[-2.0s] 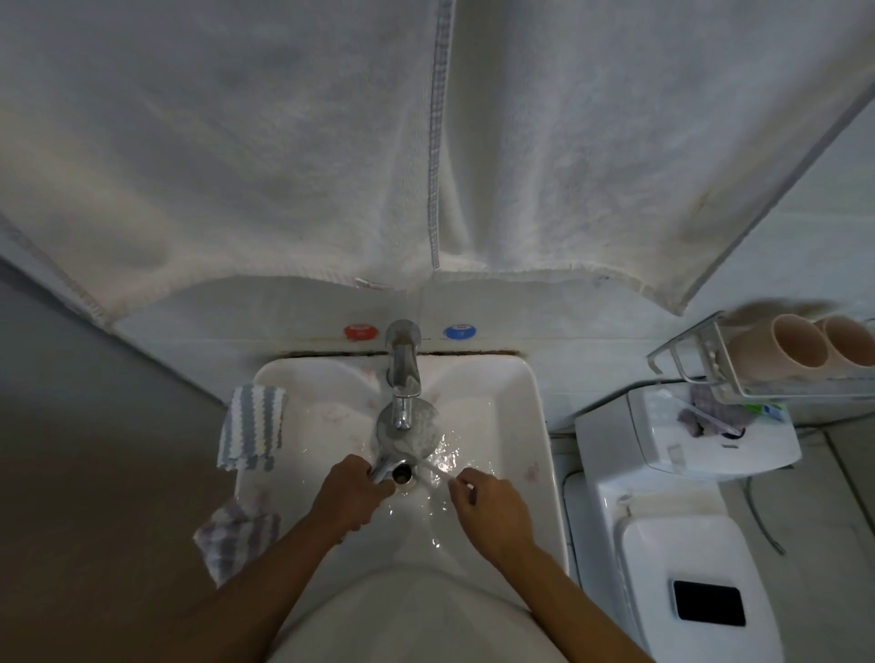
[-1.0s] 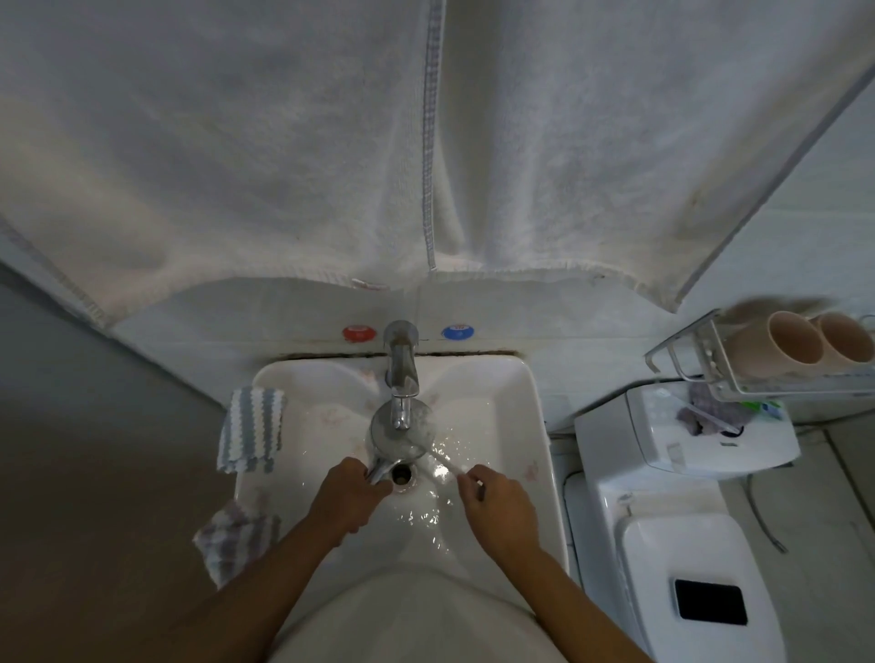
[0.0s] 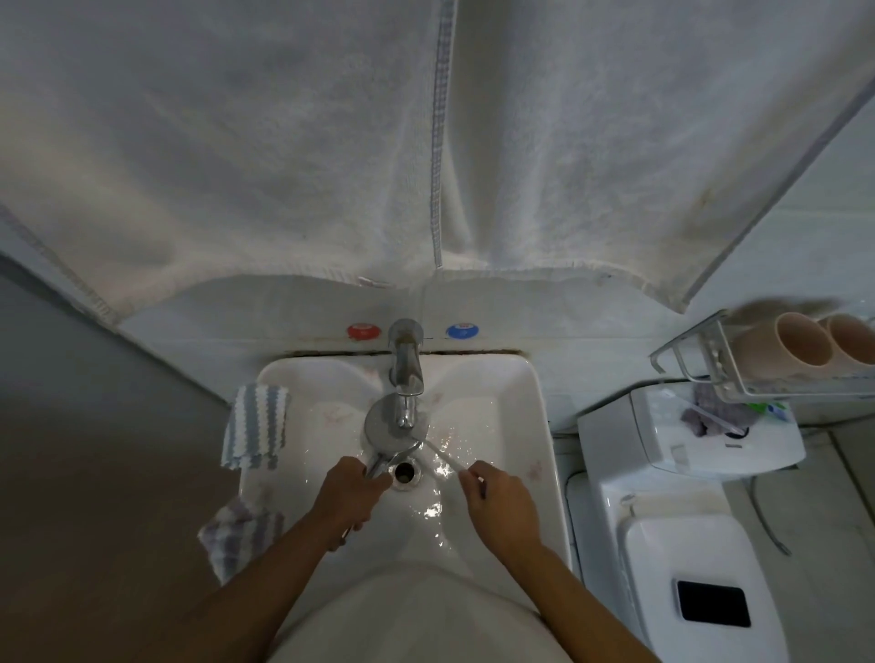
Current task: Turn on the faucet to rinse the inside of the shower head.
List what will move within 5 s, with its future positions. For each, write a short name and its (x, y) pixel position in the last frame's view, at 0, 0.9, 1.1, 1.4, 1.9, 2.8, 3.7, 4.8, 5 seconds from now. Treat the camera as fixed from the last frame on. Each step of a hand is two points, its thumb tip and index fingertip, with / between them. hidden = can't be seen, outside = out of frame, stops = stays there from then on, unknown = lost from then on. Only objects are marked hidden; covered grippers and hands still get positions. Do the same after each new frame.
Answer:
chrome shower head: (390, 436) (390, 441) (392, 442) (391, 443) (380, 450) (388, 459) (372, 447) (372, 438) (375, 438)
left hand: (388, 475)/(371, 495) (378, 487)/(359, 498) (379, 488)/(359, 500) (375, 490)/(354, 500) (365, 498)/(345, 508) (369, 501)/(347, 508) (367, 495)/(352, 513) (371, 484)/(360, 508) (373, 486)/(360, 507)

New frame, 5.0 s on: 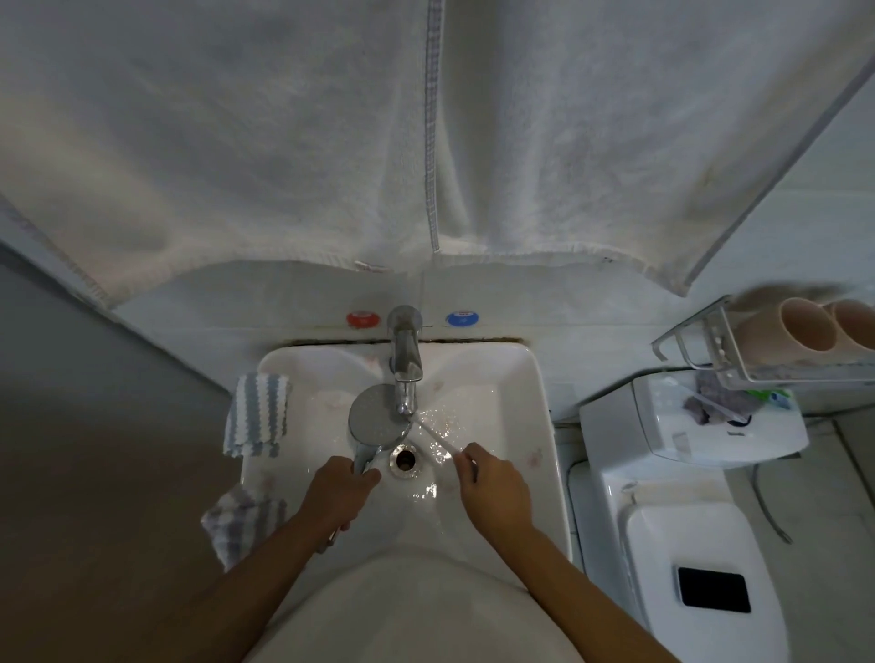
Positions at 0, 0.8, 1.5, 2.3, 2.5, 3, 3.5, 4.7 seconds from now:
chrome shower head: (376, 425) (378, 432) (387, 438) (405, 441) (409, 449) (412, 450) (406, 442) (386, 429)
white toothbrush: (442, 442) (437, 460) (441, 449) (420, 466) (430, 446) (434, 444) (421, 469) (432, 456)
left hand: (375, 472)/(362, 493) (370, 480)/(354, 496) (375, 484)/(354, 496) (376, 487)/(359, 491) (383, 487)/(365, 487) (384, 489)/(365, 487) (381, 489)/(360, 492) (376, 472)/(356, 483)
right hand: (460, 452)/(464, 472) (455, 464)/(460, 484) (463, 459)/(465, 476) (442, 472)/(447, 494) (445, 459)/(450, 480) (453, 456)/(458, 480) (439, 475)/(449, 497) (448, 466)/(458, 489)

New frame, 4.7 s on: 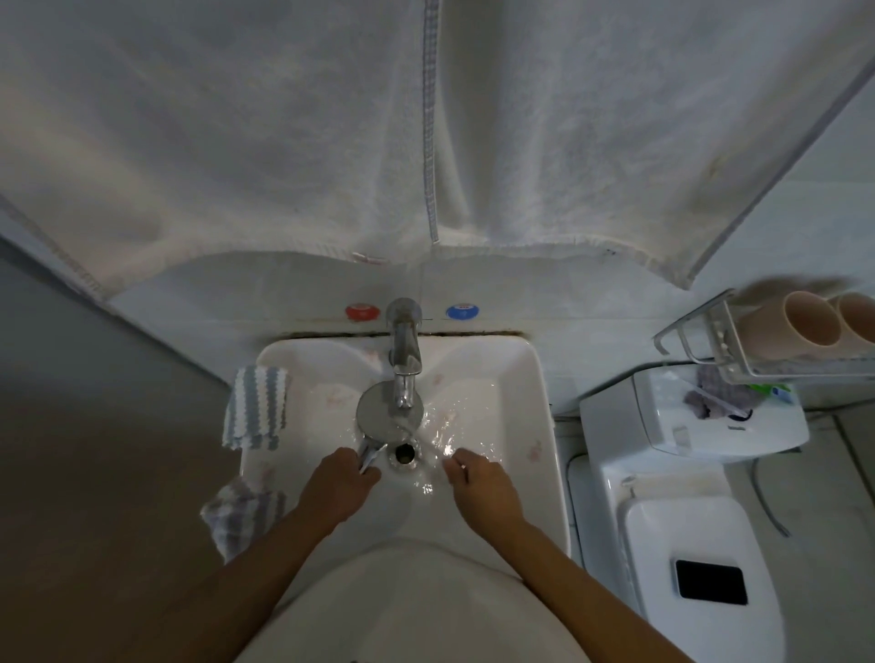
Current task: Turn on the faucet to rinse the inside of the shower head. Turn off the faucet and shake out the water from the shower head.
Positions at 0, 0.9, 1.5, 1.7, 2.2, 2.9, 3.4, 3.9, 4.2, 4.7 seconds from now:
chrome shower head: (384, 422) (394, 431) (401, 437) (394, 431) (396, 428) (393, 436) stops
white toothbrush: (431, 450) (445, 436) (440, 433) (416, 443) (416, 463) (479, 458) (466, 477) stops
right hand: (447, 461)/(456, 483) (460, 452)/(463, 475) (455, 448)/(456, 473) (437, 459)/(447, 483) (437, 471)/(450, 496) (497, 481)/(501, 477) (466, 362)/(449, 390) (405, 328)/(383, 355) (404, 329)/(383, 345) (406, 329)/(386, 346)

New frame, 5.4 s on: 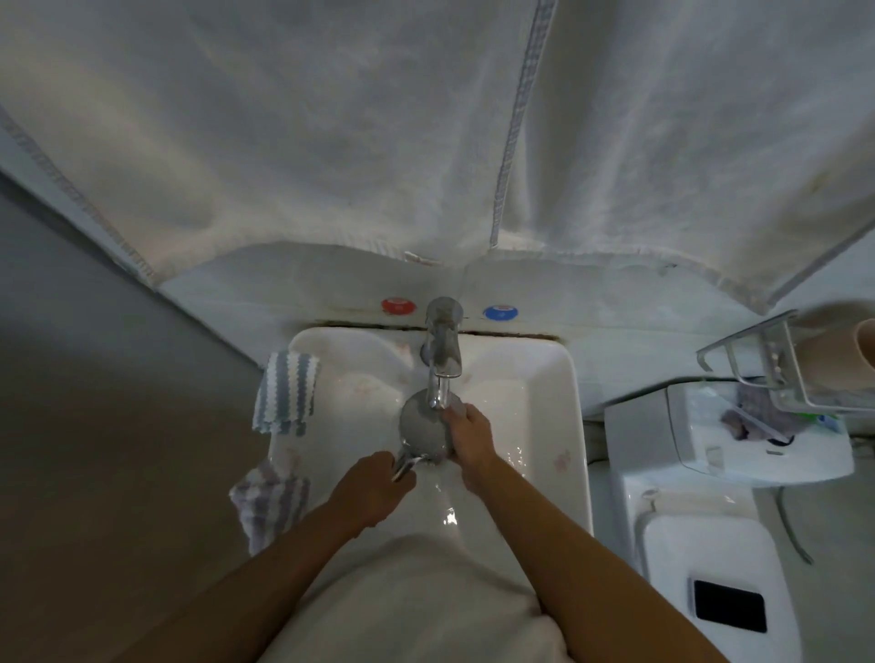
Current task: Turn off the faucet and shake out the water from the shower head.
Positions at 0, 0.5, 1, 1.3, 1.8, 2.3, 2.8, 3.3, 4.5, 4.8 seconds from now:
left hand: (416, 468)/(396, 483) (424, 388)/(412, 398) (440, 394)/(429, 406) (425, 386)/(416, 411) (414, 384)/(407, 412) (419, 402)/(403, 400) (433, 405)/(414, 387) (413, 386)/(401, 411) (400, 429)/(389, 447) (409, 436)/(398, 452)
right hand: (429, 403)/(436, 410) (431, 408)/(425, 410) (450, 397)/(437, 407) (429, 400)/(425, 410) (434, 396)/(434, 404) (436, 400)/(449, 398) (450, 383)/(436, 402) (427, 388)/(434, 397) (447, 356)/(451, 404) (495, 391)/(475, 441)

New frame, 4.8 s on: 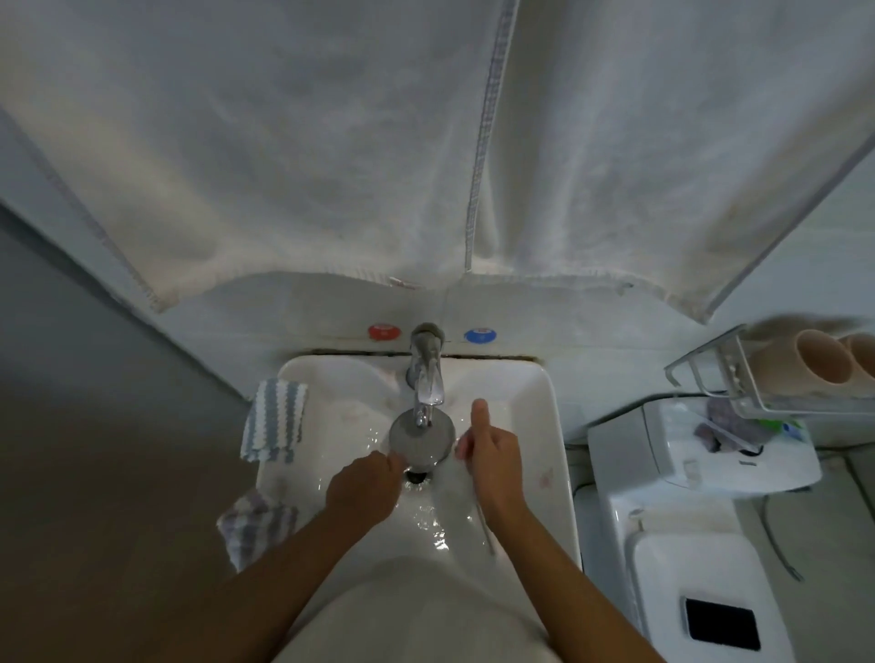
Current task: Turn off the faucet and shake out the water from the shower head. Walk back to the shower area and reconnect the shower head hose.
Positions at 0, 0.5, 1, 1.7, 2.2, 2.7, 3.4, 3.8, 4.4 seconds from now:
chrome shower head: (420, 444) (480, 444) (515, 425) (545, 419) (523, 440) (649, 598) outside outside outside
left hand: (396, 453)/(386, 470) (461, 473)/(458, 482) (416, 513)/(416, 522) (394, 542)/(409, 550) (337, 537)/(354, 551) (404, 536)/(391, 568) outside outside outside
right hand: (476, 404)/(459, 453) (452, 475)/(430, 484) (515, 479)/(519, 486) (520, 454)/(525, 474) (509, 482)/(522, 506) (617, 633)/(589, 636) outside outside outside

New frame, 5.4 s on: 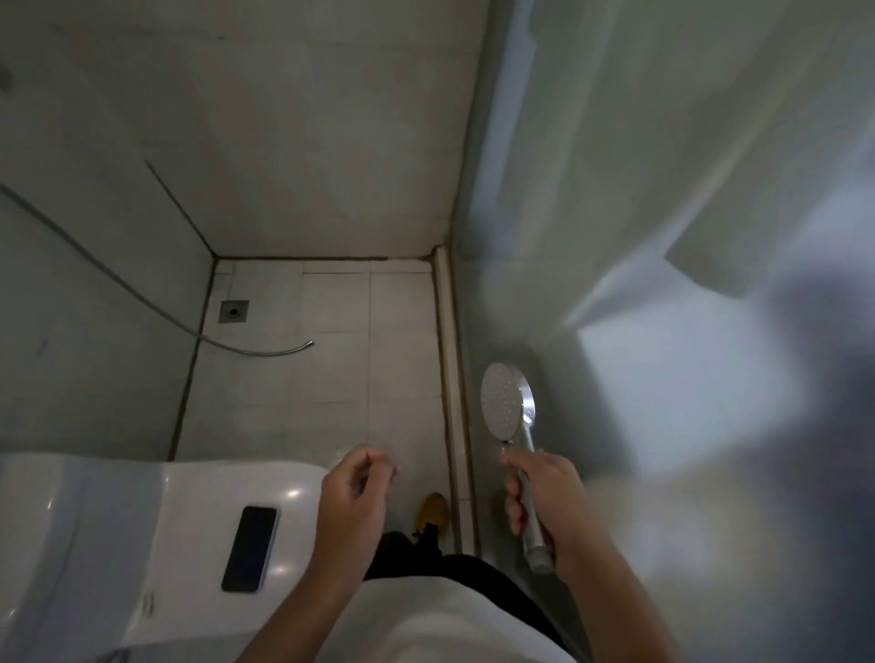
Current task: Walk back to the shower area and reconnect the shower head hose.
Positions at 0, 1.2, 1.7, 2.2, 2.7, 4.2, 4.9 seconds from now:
chrome shower head: (509, 413) (343, 186) (316, 203) (318, 248) (322, 287) (277, 213) (207, 23)
metal shower hose: (150, 305) (150, 305) (150, 305) (150, 305) (218, 338) (173, 280) (41, 105)
left hand: (388, 458)/(402, 477) (257, 207)/(264, 206) (272, 230)/(281, 231) (292, 293)/(291, 295) (305, 328)/(300, 328) (265, 254)/(265, 256) (174, 53)/(176, 60)
right hand: (505, 457)/(504, 471) (345, 204)/(338, 212) (319, 217)/(318, 219) (323, 264)/(324, 258) (324, 301)/(324, 301) (279, 226)/(277, 229) (197, 48)/(195, 53)

